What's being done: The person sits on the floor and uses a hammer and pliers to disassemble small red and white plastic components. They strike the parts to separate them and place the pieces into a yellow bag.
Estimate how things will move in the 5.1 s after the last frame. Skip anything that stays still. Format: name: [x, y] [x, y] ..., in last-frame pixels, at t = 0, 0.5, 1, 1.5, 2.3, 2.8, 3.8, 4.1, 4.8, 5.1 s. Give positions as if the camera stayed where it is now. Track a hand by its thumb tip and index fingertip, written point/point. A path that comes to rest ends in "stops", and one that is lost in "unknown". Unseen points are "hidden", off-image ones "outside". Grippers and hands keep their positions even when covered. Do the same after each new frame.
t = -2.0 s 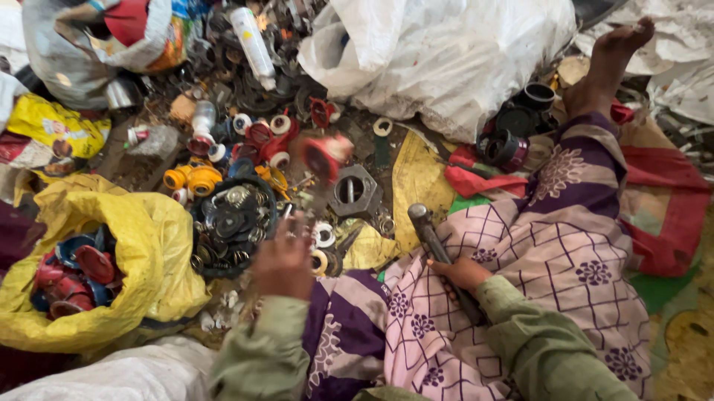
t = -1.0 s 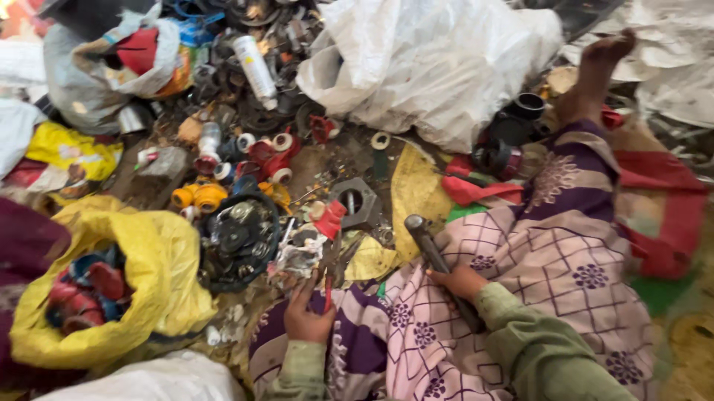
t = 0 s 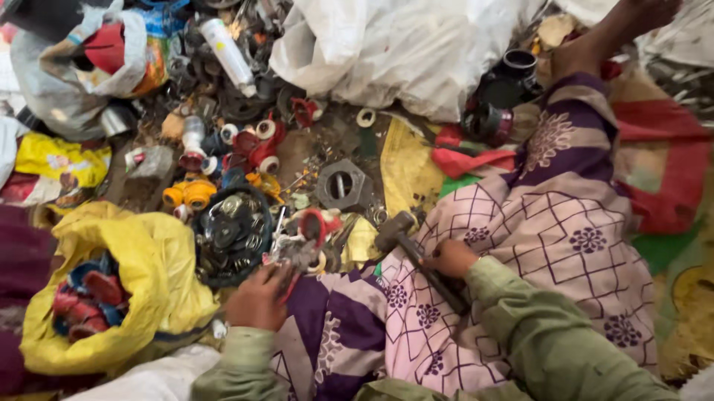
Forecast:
hammer with dark handle: [419, 260] [424, 272] [424, 272] [424, 272] [424, 272] [424, 272] [424, 272] [424, 272] [403, 267] [412, 262]
red-handled pliers: [298, 265] [338, 294] [356, 299] [357, 303] [349, 307] [349, 305] [370, 308] [346, 300] [315, 271] [319, 268]
red plastic regulator housing: [318, 227] [369, 240] [385, 252] [389, 258] [378, 262] [377, 259] [402, 256] [377, 257] [330, 236] [332, 235]
small white plastic cap: [330, 215] [360, 223] [379, 235] [382, 240] [378, 242] [376, 243] [400, 241] hidden hidden hidden
left hand: [284, 291]/[288, 266] [341, 336]/[317, 283] [356, 344]/[338, 295] [356, 350]/[341, 303] [346, 352]/[333, 307] [333, 343]/[327, 304] [371, 332]/[343, 320] [354, 335]/[321, 297] [311, 289]/[302, 284] [314, 287]/[304, 286]
right hand: [425, 265]/[438, 267] [417, 231]/[423, 240] [411, 263]/[393, 225] [403, 270]/[392, 243] [403, 278]/[399, 244] [402, 247]/[395, 239] [411, 233]/[399, 237] [406, 264]/[409, 245] [417, 294]/[431, 275] [428, 279]/[438, 263]

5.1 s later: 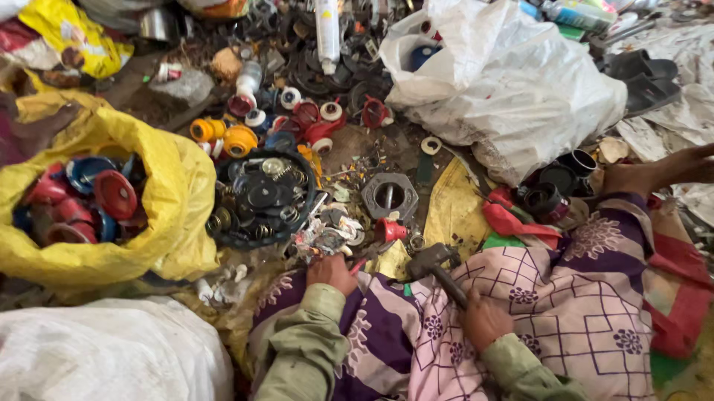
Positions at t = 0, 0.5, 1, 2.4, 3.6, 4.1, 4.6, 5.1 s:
hammer with dark handle: [451, 287] [454, 287] [453, 285] [487, 220] [455, 279] [434, 305] stops
red-handled pliers: [364, 256] [365, 257] [360, 256] [362, 254] [366, 252] [389, 272] [385, 278] [374, 266]
red plastic regulator housing: [390, 231] [389, 229] [383, 230] [382, 228] [387, 228] [438, 249] [436, 269] [406, 241]
small white plastic cap: hidden hidden hidden hidden hidden [463, 239] [497, 245] [545, 254]
left hand: [352, 273]/[340, 267] [354, 274]/[340, 264] [350, 269]/[338, 261] [356, 265]/[342, 264] [356, 269]/[345, 256] [377, 282]/[370, 257] [374, 290]/[369, 267] [363, 283]/[356, 263]
right hand: [460, 309]/[473, 298] [460, 306]/[473, 297] [458, 304]/[473, 302] [477, 242]/[469, 254] [452, 302]/[463, 317] [465, 246]/[474, 251] [510, 257]/[506, 255] [561, 266]/[532, 264]

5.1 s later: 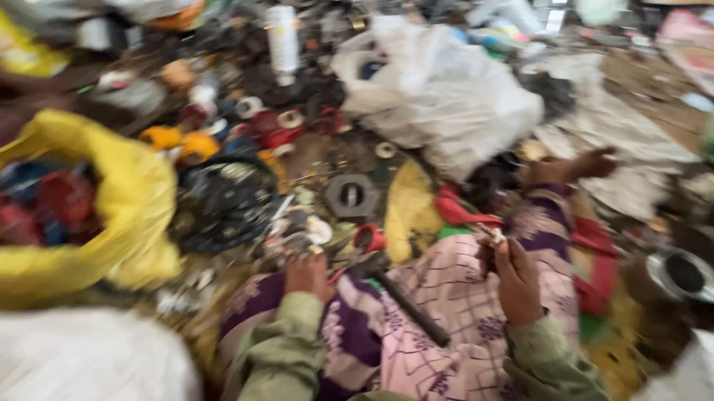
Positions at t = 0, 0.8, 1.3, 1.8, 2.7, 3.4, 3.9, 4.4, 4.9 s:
red-handled pliers: [340, 265] [345, 255] [346, 264] [330, 254] [120, 196] [267, 256] [326, 266] [317, 277] [317, 277]
red plastic regulator housing: [369, 239] [359, 243] [362, 237] [369, 216] [77, 112] [70, 213] [70, 213] [70, 213] hidden
small white plastic cap: [492, 235] [225, 195] hidden hidden hidden hidden hidden hidden hidden
left hand: [331, 282]/[323, 264] [331, 276]/[315, 267] [337, 274]/[320, 268] [339, 268]/[319, 249] [149, 223]/[181, 212] [286, 257]/[295, 261] [358, 284]/[345, 260] [396, 261]/[388, 257] [396, 260]/[387, 248]
right hand: [506, 243]/[482, 245] [325, 205]/[316, 198] [447, 257]/[440, 261] [426, 276]/[424, 284] [435, 265]/[430, 272] [430, 273]/[430, 282] [438, 264]/[435, 272] [446, 255]/[440, 264] [442, 254]/[436, 262]

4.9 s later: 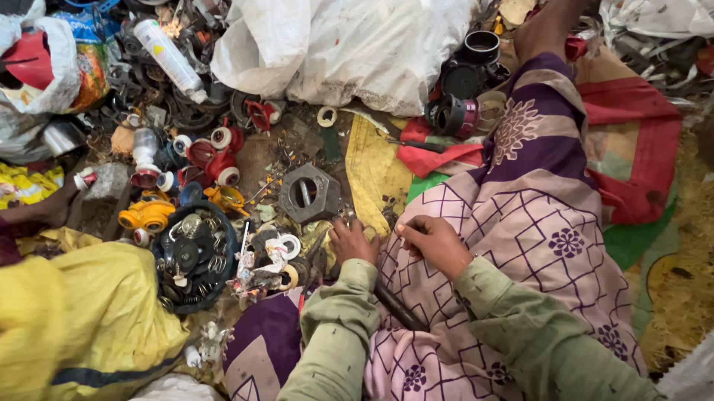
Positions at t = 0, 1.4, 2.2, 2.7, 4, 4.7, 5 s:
dirty white rag: [263, 271] [263, 271] [263, 271] [263, 271] [230, 271] [360, 252] [395, 245]
small metal spring: [346, 216] [347, 218] [349, 234] [309, 241] hidden hidden hidden
left hand: [376, 239]/[361, 229] [366, 236]/[366, 238] [358, 235]/[352, 235] [319, 235]/[312, 236] [251, 292]/[237, 264] [365, 265]/[343, 245] [411, 250]/[394, 221]
right hand: [401, 228]/[402, 238] [398, 230]/[400, 241] [399, 232]/[400, 242] [404, 231]/[408, 241] [400, 238]/[404, 248] [422, 212]/[383, 211] [423, 223]/[368, 237]

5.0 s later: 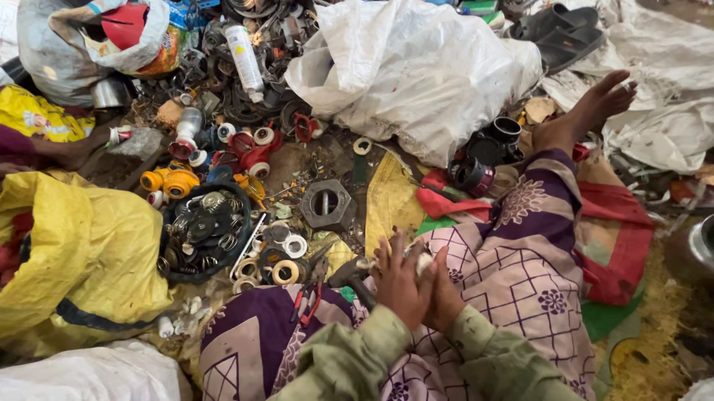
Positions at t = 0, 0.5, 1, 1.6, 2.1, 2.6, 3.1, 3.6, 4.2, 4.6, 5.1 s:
dirty white rag: [419, 261] [398, 255] [331, 262] [362, 255] [337, 283] [391, 274] [427, 254] [368, 278] [331, 270] [408, 267] [401, 258]
left hand: [434, 268]/[421, 242] [397, 250]/[384, 244] [294, 256]/[311, 248] [405, 278]/[378, 249] [307, 255]/[317, 256] [414, 298]/[398, 272] [423, 305]/[401, 266] [415, 305]/[401, 276] [304, 264]/[299, 250] [461, 352]/[419, 275] [429, 324]/[418, 288]
right hand: [446, 250]/[392, 252] [442, 250]/[381, 259] [457, 248]/[389, 243] [391, 323]/[389, 290] [451, 264]/[386, 261] [400, 307]/[392, 286] [451, 252]/[426, 248] [432, 270]/[382, 301] [436, 257]/[387, 256] [436, 263]/[397, 264] [435, 261]/[400, 271]

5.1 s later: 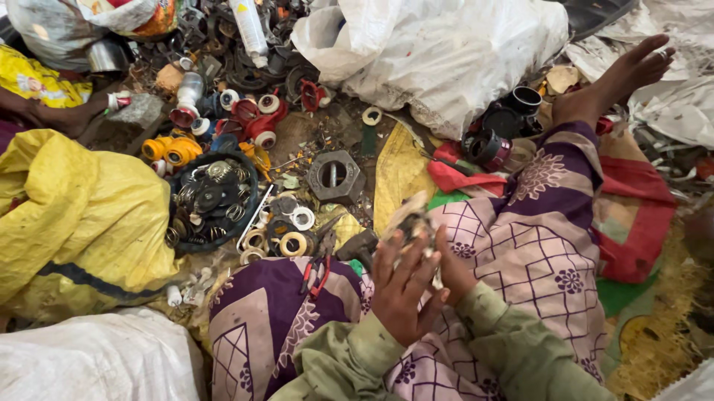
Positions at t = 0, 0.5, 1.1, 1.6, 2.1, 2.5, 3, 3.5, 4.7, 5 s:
dirty white rag: [411, 226] [425, 258] [339, 236] [441, 234] [406, 262] [231, 247] [248, 254] stops
white plastic ring: [371, 116] [371, 116] [371, 116] [371, 116] [371, 116] [371, 116] [371, 116] [382, 127] [310, 219] [310, 219]
left hand: [444, 292]/[435, 255] [419, 270]/[403, 243] [303, 238]/[298, 221] [423, 287]/[410, 254] [370, 265]/[374, 245] [265, 204]/[255, 198] [329, 188]/[331, 188] [331, 194]/[334, 199] [354, 205]/[354, 213] [353, 204]/[352, 214]
right hand: [447, 230]/[409, 240] [460, 243]/[412, 260] [434, 229]/[398, 225] [450, 231]/[448, 229] [439, 234]/[394, 251] [443, 237]/[414, 248] [430, 237]/[434, 232] [391, 144]/[390, 129] [326, 144]/[314, 116] [320, 54]/[305, 27]

